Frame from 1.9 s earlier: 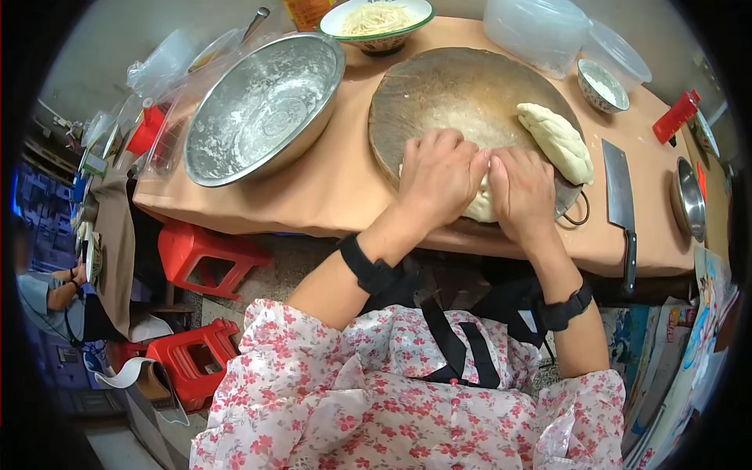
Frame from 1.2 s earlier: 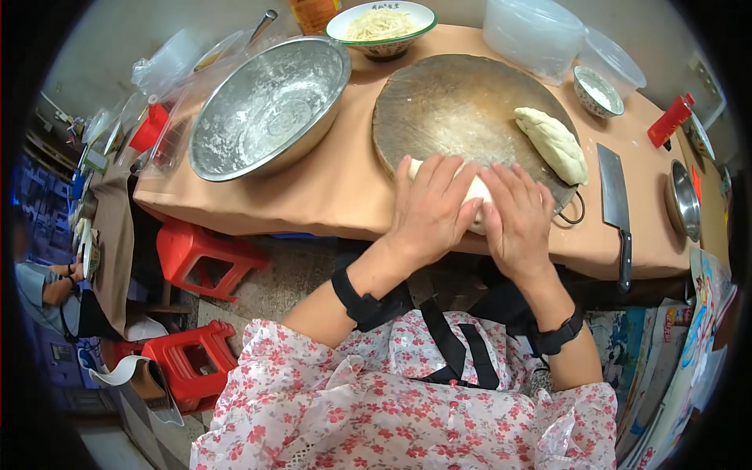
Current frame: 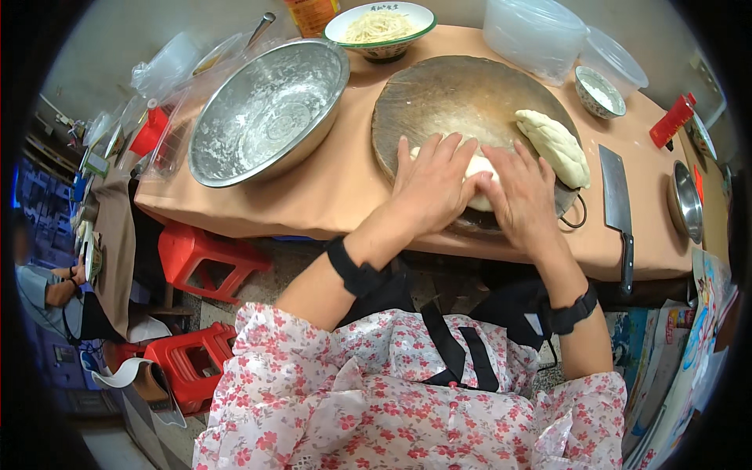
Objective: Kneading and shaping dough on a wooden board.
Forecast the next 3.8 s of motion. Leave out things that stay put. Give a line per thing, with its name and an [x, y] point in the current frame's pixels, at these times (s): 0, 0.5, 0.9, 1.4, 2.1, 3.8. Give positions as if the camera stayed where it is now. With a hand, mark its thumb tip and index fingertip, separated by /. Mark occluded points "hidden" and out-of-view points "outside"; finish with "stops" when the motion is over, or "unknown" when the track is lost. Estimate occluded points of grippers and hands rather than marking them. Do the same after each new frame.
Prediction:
large pale dough log: [468, 177] [466, 175] [472, 202] [468, 189] [468, 183] [471, 156]
left hand: [479, 181]/[472, 140] [473, 198]/[475, 151] [443, 223]/[468, 174] [470, 231]/[477, 176] [473, 242]/[480, 165] [474, 208]/[473, 127]
right hand: [476, 184]/[488, 147] [471, 204]/[489, 155] [489, 238]/[492, 181] [483, 218]/[490, 170] [470, 217]/[490, 163] [470, 181]/[485, 124]

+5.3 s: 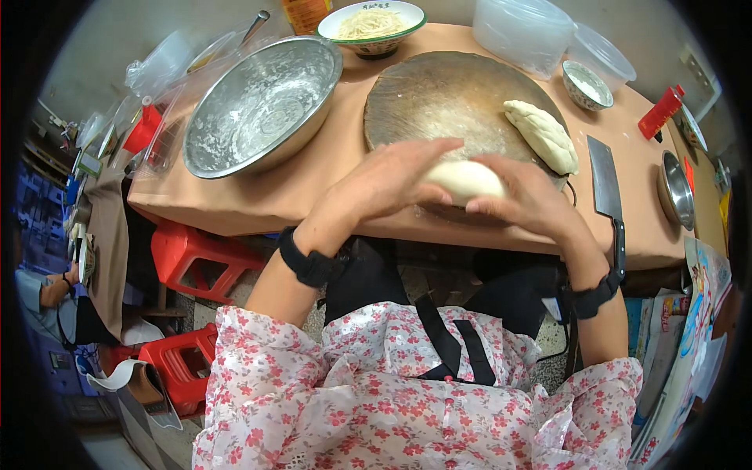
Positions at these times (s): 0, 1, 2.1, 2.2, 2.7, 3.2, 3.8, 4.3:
large pale dough log: [461, 182] [456, 160] [455, 155] [458, 167] [457, 164] [458, 151] stops
left hand: [449, 192]/[461, 140] [458, 219]/[447, 141] [466, 179]/[467, 129] [466, 217]/[473, 154] [472, 229]/[470, 147] [472, 207]/[468, 126] [472, 228]/[471, 145] [470, 216]/[470, 138]
right hand: [471, 207]/[473, 164] [466, 194]/[477, 144] [474, 158]/[474, 127] [474, 191]/[481, 153] [467, 193]/[481, 147] [470, 163]/[478, 128] [467, 194]/[481, 145] [468, 183]/[481, 138]

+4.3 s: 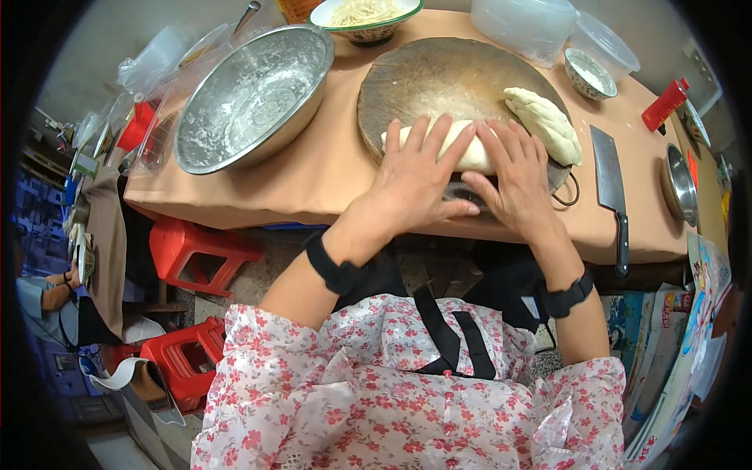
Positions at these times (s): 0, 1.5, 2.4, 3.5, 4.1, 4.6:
large pale dough log: [456, 146] [459, 171] [463, 117] [463, 111] [462, 109] [465, 155]
left hand: [470, 207]/[470, 127] [437, 191]/[447, 148] [469, 178]/[460, 97] [473, 158]/[460, 86] [473, 148]/[458, 84] [455, 228]/[471, 161]
right hand: [467, 174]/[480, 126] [474, 199]/[483, 152] [472, 127]/[482, 98] [465, 107]/[481, 85] [463, 101]/[473, 82] [469, 221]/[483, 161]

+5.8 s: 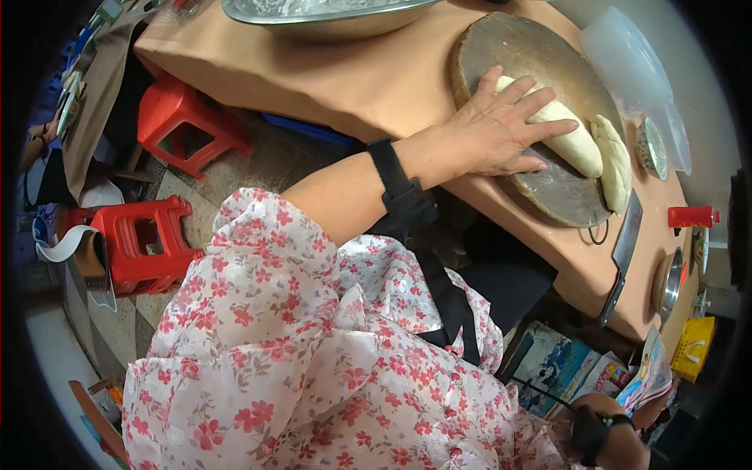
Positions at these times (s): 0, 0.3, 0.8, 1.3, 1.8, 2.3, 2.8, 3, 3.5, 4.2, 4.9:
large pale dough log: [555, 123] [558, 124] [555, 123] [555, 123] [556, 123] [554, 123] [546, 125] [558, 123] [544, 166] [545, 143] [547, 146]
left hand: [538, 164]/[572, 130] [543, 164]/[577, 134] [543, 166]/[573, 136] [543, 166]/[572, 136] [545, 168]/[572, 138] [543, 165]/[571, 137] [541, 164]/[570, 122] [560, 141]/[571, 93] [511, 196]/[557, 168] [549, 157]/[548, 112] [526, 167]/[560, 109]
right hand: [618, 312]/[608, 275] [584, 308]/[573, 277] [562, 298]/[552, 271] [557, 295]/[549, 274] [546, 295]/[541, 277] [543, 294]/[544, 280] [587, 226]/[595, 208] [574, 129]/[577, 113] [543, 215]/[575, 181] [561, 149]/[572, 129] [544, 165]/[572, 133]

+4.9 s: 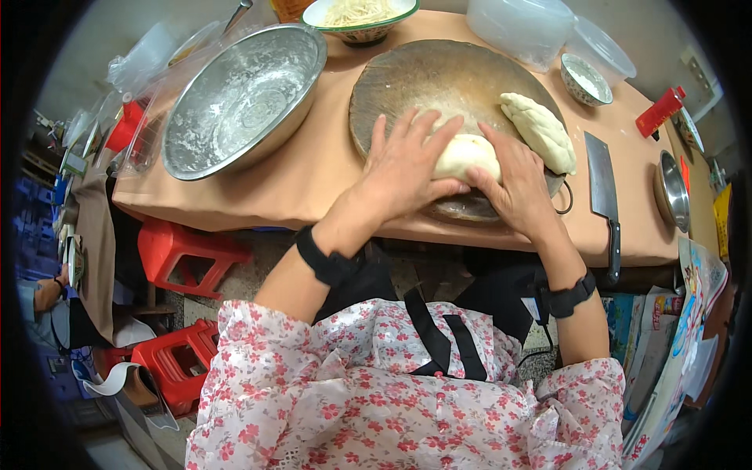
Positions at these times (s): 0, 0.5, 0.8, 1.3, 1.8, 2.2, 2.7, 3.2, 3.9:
large pale dough log: [458, 159] [457, 188] [457, 164] [463, 135] [452, 180] [459, 143] [450, 120] [408, 92] [402, 107]
smaller ridged dough log: [542, 132] [542, 132] [542, 132] [542, 132] [542, 132] [542, 132] [533, 129] [521, 133] [483, 144]
left hand: [456, 185]/[457, 117] [443, 209]/[455, 159] [457, 201]/[471, 150] [474, 166]/[465, 102] [445, 261]/[464, 178] [464, 176]/[464, 116] [437, 131]/[429, 97] [426, 118]/[406, 74] [466, 170]/[449, 108]
right hand: [468, 176]/[483, 128] [465, 217]/[481, 167] [474, 188]/[489, 142] [472, 131]/[482, 107] [459, 245]/[476, 185] [466, 152]/[482, 109] [521, 140]/[529, 97] [515, 146]/[514, 110] [485, 122]/[489, 106]

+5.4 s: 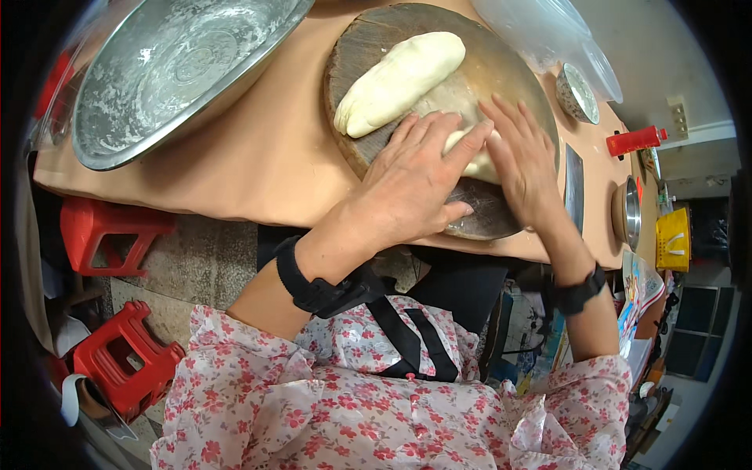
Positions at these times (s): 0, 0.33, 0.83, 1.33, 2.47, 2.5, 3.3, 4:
smaller ridged dough log: [472, 155] [475, 147] [475, 158] [484, 182] [495, 157] [495, 150] [500, 152] [493, 174]
left hand: [460, 201]/[488, 126] [465, 194]/[488, 108] [466, 211]/[494, 126] [467, 213]/[498, 126] [465, 211]/[494, 126] [463, 211]/[492, 126] [460, 209]/[493, 124] [465, 210]/[500, 133]
right hand: [481, 152]/[487, 107] [479, 132]/[482, 99] [490, 152]/[494, 109] [485, 206]/[509, 156] [493, 195]/[501, 146] [499, 172]/[505, 128] [489, 187]/[501, 134] [475, 233]/[489, 174]

